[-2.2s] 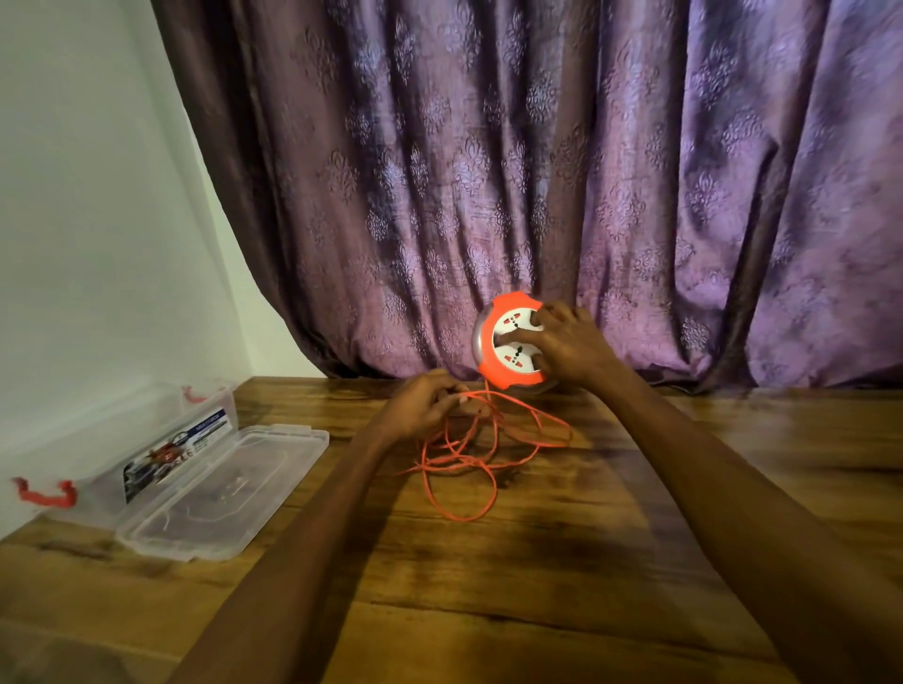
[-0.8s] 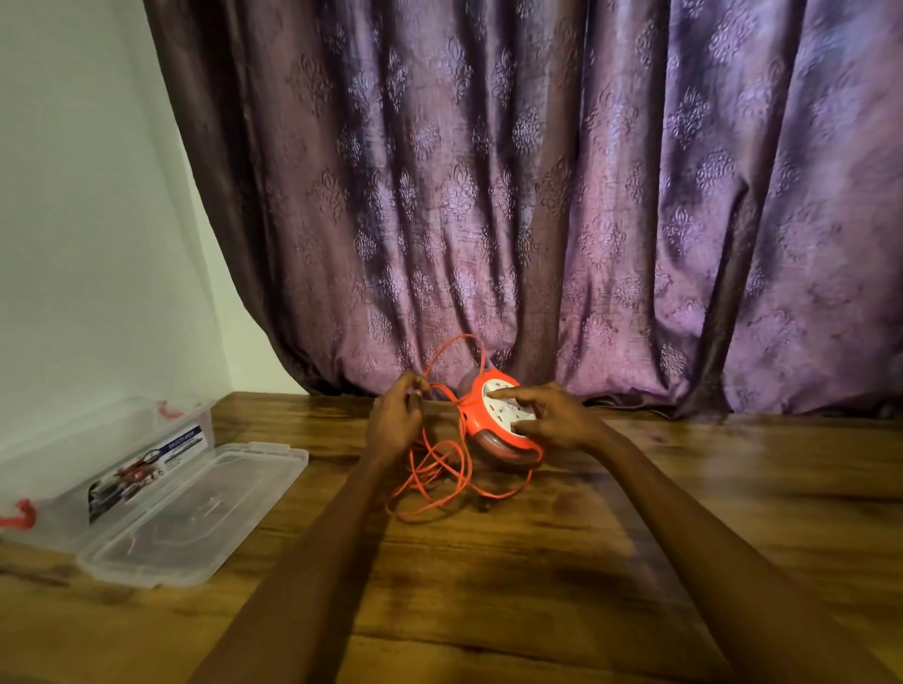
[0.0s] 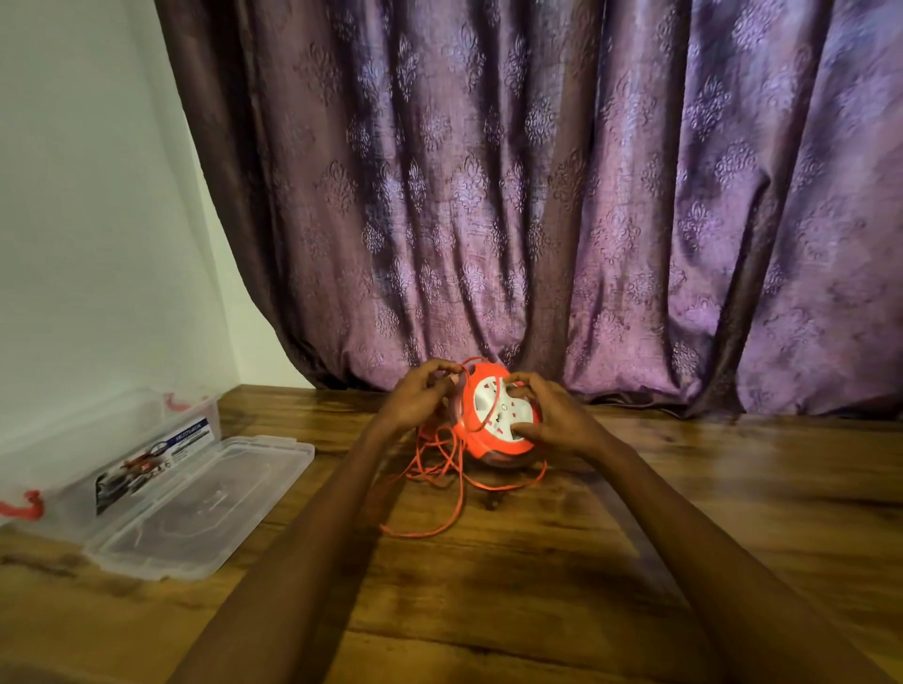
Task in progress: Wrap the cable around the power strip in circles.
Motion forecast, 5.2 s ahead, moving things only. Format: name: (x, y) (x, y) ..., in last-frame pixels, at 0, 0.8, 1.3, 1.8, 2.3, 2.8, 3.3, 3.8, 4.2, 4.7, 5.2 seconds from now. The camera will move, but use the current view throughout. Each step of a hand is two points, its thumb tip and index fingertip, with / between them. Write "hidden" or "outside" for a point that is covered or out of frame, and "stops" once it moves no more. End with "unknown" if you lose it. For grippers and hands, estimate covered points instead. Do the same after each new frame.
round orange and white power strip reel with cable: (497, 412) (492, 427) (493, 421) (490, 403) (507, 374) (583, 350) (555, 354) (560, 353) (548, 356) (531, 386) (542, 354)
left hand: (454, 379)/(460, 373) (468, 386)/(450, 379) (466, 397)/(460, 381) (465, 370)/(458, 397) (469, 346)/(478, 360) (536, 375)/(539, 375) (524, 367)/(525, 368) (535, 374)/(533, 358) (524, 375)/(521, 361) (500, 378)/(505, 378) (517, 375)/(520, 362)
right hand: (516, 437)/(507, 383) (471, 377)/(474, 365) (506, 380)/(535, 396) (542, 430)/(550, 445) (528, 347)/(525, 329) (605, 335)/(600, 330) (583, 363)/(577, 328) (550, 366)/(572, 329) (557, 347)/(558, 376) (557, 397)/(520, 385) (533, 364)/(564, 343)

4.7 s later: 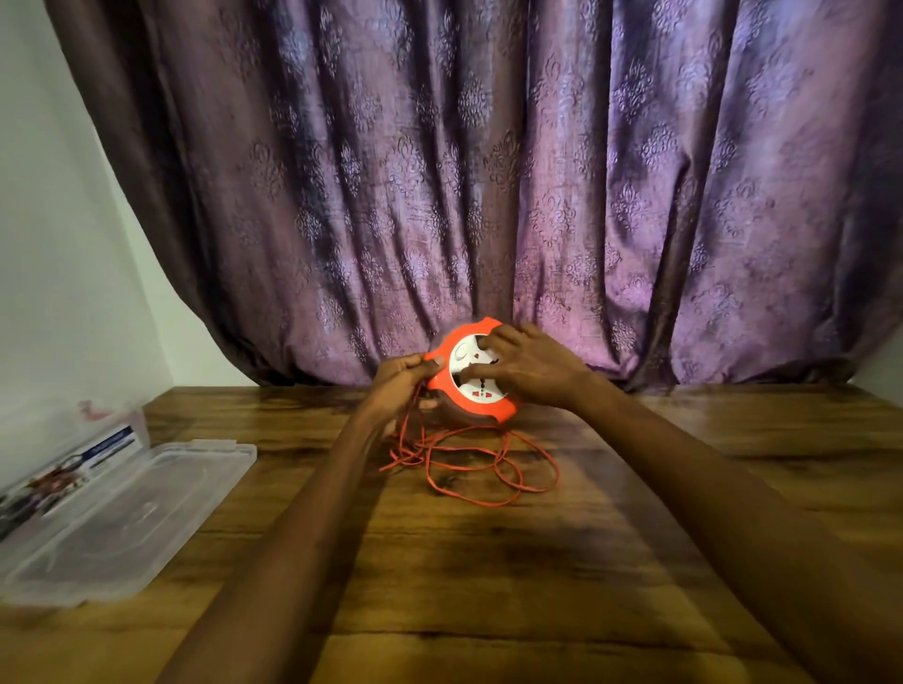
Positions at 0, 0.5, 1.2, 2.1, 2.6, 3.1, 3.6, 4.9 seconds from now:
round orange and white power strip reel with cable: (476, 371) (484, 339) (459, 370) (484, 352) (488, 345) (494, 348) (489, 359) (470, 352)
left hand: (444, 364)/(450, 364) (460, 360)/(463, 347) (426, 367)/(429, 370) (391, 397)/(403, 397) (404, 430)/(403, 391) (379, 392)/(388, 391) (352, 390)/(364, 401) (444, 364)/(429, 351)
right hand: (501, 380)/(464, 371) (475, 349)/(505, 327) (486, 380)/(455, 379) (502, 384)/(481, 346) (500, 374)/(482, 335) (510, 378)/(491, 341) (500, 385)/(482, 347) (471, 372)/(465, 329)

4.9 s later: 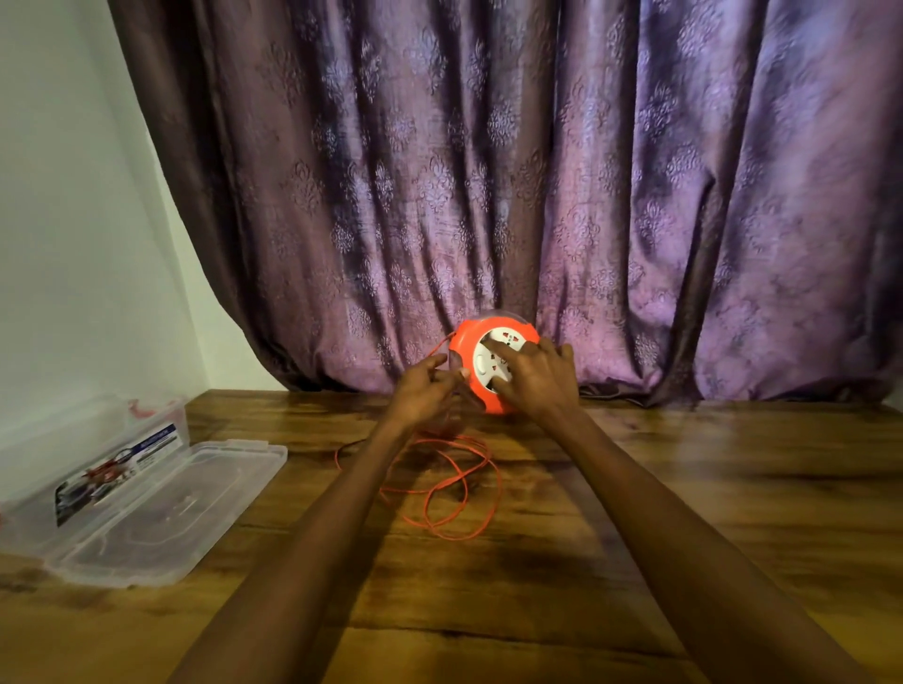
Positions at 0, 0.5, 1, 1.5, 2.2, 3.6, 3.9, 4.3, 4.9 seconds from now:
round orange and white power strip reel with cable: (495, 361) (496, 356) (477, 368) (469, 387) (492, 375) (531, 386) (536, 376) (535, 364) (510, 362)
left hand: (470, 372)/(455, 359) (476, 389)/(468, 377) (458, 390)/(455, 389) (443, 384)/(449, 383) (469, 392)/(467, 392) (423, 368)/(429, 379) (400, 370)/(403, 361) (408, 365)/(419, 367) (373, 353)/(373, 351)
right hand: (496, 381)/(491, 339) (488, 340)/(499, 363) (495, 373)/(492, 383) (504, 408)/(469, 384) (493, 357)/(495, 384) (550, 365)/(551, 353) (560, 357)/(572, 348) (560, 346)/(573, 341) (536, 341)/(547, 333)

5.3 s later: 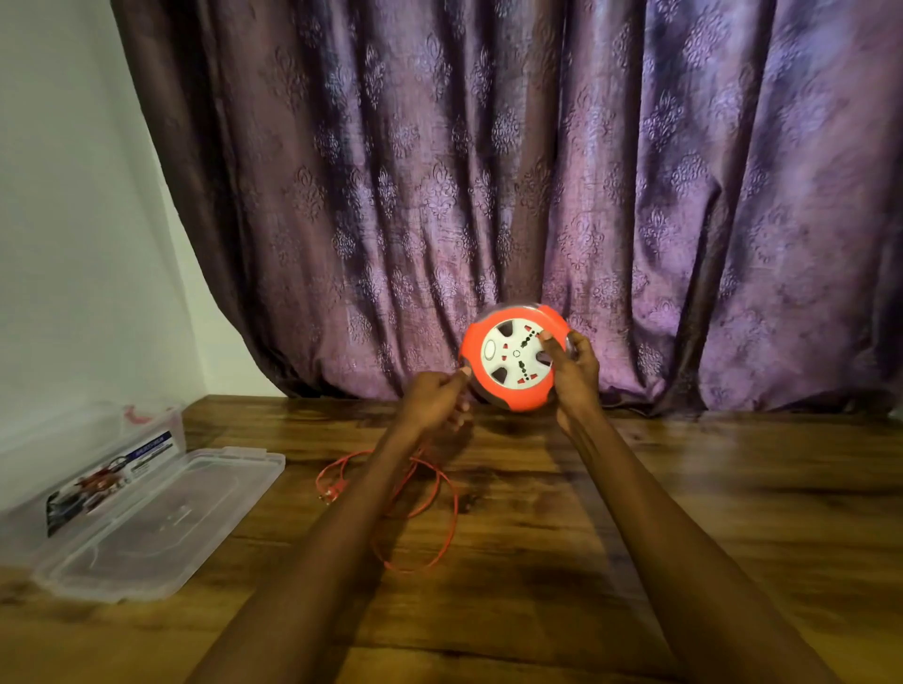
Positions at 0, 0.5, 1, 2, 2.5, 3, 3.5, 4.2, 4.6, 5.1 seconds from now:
round orange and white power strip reel with cable: (515, 355) (500, 370) (497, 362) (472, 372) (484, 374) (470, 374) (469, 390) (475, 376) (488, 370) (519, 364)
left hand: (470, 367)/(469, 397) (478, 389)/(472, 391) (478, 393)/(468, 390) (446, 386)/(447, 382) (456, 384)/(456, 399) (441, 388)/(442, 393) (434, 389)/(441, 393) (449, 386)/(445, 380) (430, 377)/(441, 383) (420, 375)/(423, 395)
right hand: (542, 338)/(556, 332) (516, 369)/(518, 335) (497, 386)/(494, 345) (500, 388)/(487, 369) (477, 385)/(488, 342) (493, 375)/(498, 379) (492, 400)/(461, 398) (490, 367)/(506, 381) (516, 361)/(512, 359) (548, 351)/(547, 346)

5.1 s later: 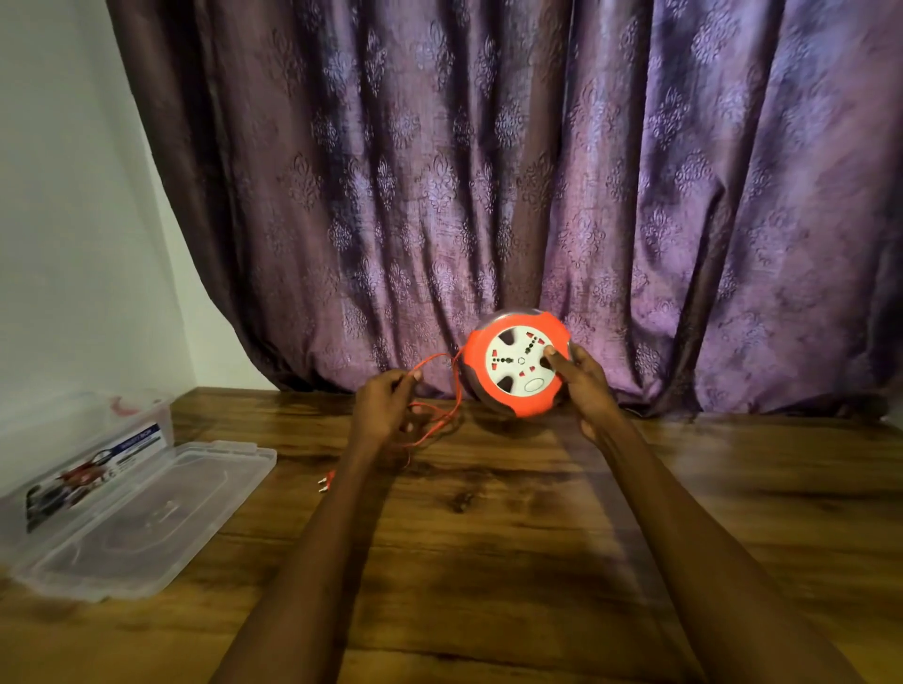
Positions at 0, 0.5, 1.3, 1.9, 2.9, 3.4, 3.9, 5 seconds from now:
round orange and white power strip reel with cable: (518, 362) (491, 375) (457, 388) (444, 400) (407, 358) (393, 365) (376, 368) (388, 378)
left hand: (417, 371)/(419, 392) (429, 350)/(430, 353) (442, 375)/(442, 344) (435, 372)/(429, 353) (372, 356)/(371, 365) (359, 362)/(357, 369) (342, 367)/(342, 373) (354, 377)/(353, 383)
right hand: (547, 350)/(546, 345) (513, 371)/(518, 346) (466, 390)/(481, 366) (484, 366)/(480, 361) (491, 429)/(473, 408) (482, 393)/(475, 380) (517, 357)/(514, 350) (463, 464)/(485, 443)

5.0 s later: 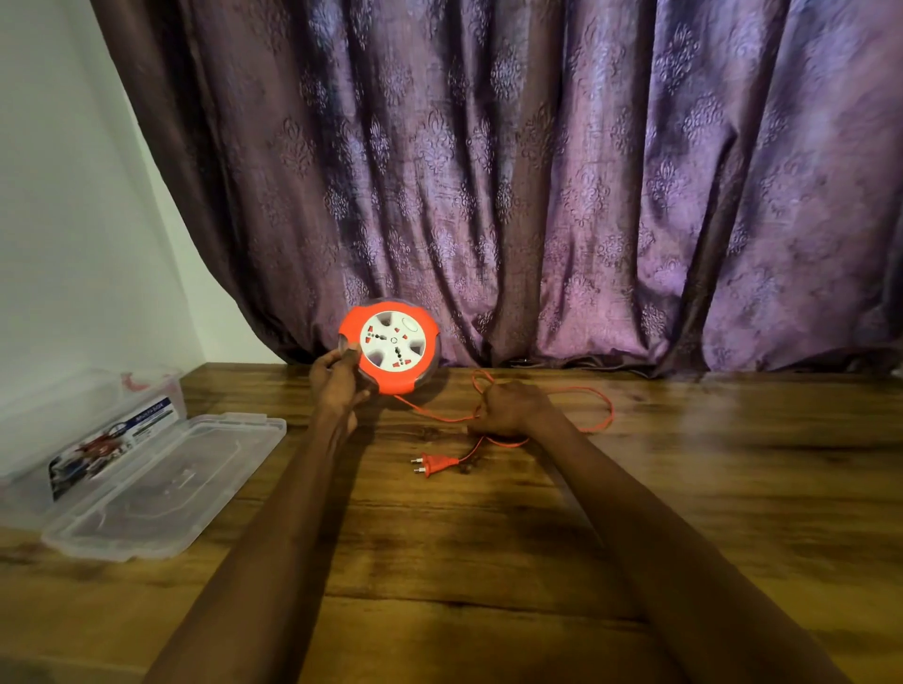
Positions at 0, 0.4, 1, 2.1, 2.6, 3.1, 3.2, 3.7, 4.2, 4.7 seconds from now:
round orange and white power strip reel with cable: (391, 346) (383, 347) (398, 350) (432, 353) (442, 354) (430, 358) (430, 359) (442, 354) (434, 355) (422, 347)
left hand: (357, 345)/(356, 352) (349, 350)/(348, 354) (365, 350)/(364, 354) (399, 352)/(395, 356) (409, 353)/(407, 356) (397, 358)/(391, 357) (397, 358)/(392, 357) (410, 356)/(405, 357) (400, 358)/(394, 358) (389, 352)/(384, 353)
right hand: (468, 427)/(489, 407) (516, 359)/(508, 362) (563, 396)/(566, 403) (594, 431)/(583, 411) (583, 423)/(567, 391) (574, 405)/(562, 399) (582, 400)/(571, 398) (610, 433)/(604, 432) (576, 428)/(573, 407) (515, 449)/(502, 431)

